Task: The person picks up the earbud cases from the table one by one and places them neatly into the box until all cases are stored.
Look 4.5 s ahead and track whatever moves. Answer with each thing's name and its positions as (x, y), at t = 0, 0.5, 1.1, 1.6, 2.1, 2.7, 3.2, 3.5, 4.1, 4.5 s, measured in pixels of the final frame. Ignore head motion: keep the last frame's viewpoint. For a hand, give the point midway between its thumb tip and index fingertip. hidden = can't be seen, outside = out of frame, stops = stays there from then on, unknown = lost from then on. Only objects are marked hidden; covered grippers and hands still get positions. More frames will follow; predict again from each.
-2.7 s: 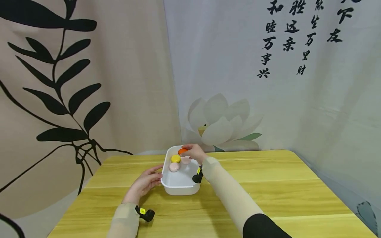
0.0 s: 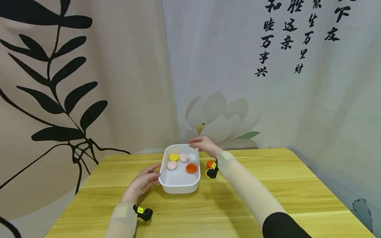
orange round earbud case: (211, 164) (211, 164) (211, 164) (211, 164) (212, 164) (212, 164) (212, 164) (212, 164) (213, 159) (215, 155)
right hand: (185, 144) (200, 146) (210, 156) (210, 161) (207, 162) (205, 164) (205, 164) (205, 164) (206, 160) (208, 154)

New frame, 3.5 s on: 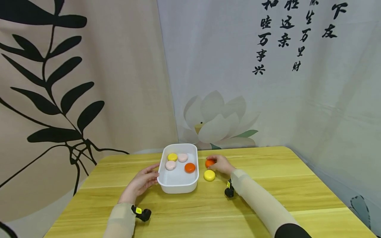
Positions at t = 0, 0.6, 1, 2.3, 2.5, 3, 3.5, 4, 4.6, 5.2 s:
orange round earbud case: (210, 163) (211, 158) (213, 154) (213, 148) (212, 148) (210, 147) (209, 145) (206, 143) (202, 142) (197, 142)
right hand: (203, 163) (205, 159) (207, 154) (207, 148) (207, 147) (204, 146) (203, 144) (201, 142) (196, 142) (191, 142)

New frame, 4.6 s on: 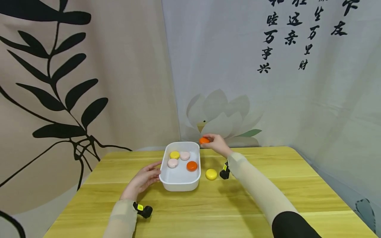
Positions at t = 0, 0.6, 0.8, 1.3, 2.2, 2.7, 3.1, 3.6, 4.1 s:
orange round earbud case: (204, 141) (199, 141) (196, 140) (190, 141) (182, 144) (180, 145) (180, 146) (180, 149) (181, 152)
right hand: (198, 140) (194, 140) (190, 141) (184, 141) (177, 145) (175, 146) (174, 146) (175, 149) (175, 153)

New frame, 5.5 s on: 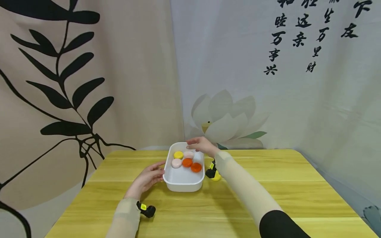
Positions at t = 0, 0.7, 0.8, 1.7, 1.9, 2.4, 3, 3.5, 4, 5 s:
yellow round earbud case: (216, 176) (216, 176) (216, 176) (216, 176) (216, 176) (216, 176) (216, 174) (216, 172) (216, 167) (217, 156)
right hand: (184, 145) (207, 149) (209, 153) (209, 172) (208, 174) (208, 176) (208, 175) (208, 170) (209, 165) (209, 156)

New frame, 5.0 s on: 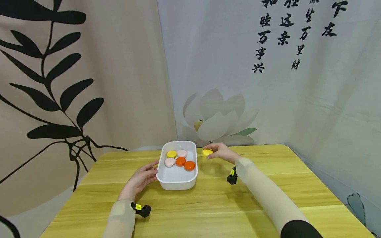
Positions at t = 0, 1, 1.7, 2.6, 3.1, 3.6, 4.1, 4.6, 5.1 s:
yellow round earbud case: (208, 153) (205, 146) (202, 145) (199, 143) (195, 143) (191, 143) (187, 144) (182, 146) (178, 146)
right hand: (201, 153) (198, 147) (195, 144) (192, 143) (189, 144) (185, 144) (181, 144) (177, 147) (172, 147)

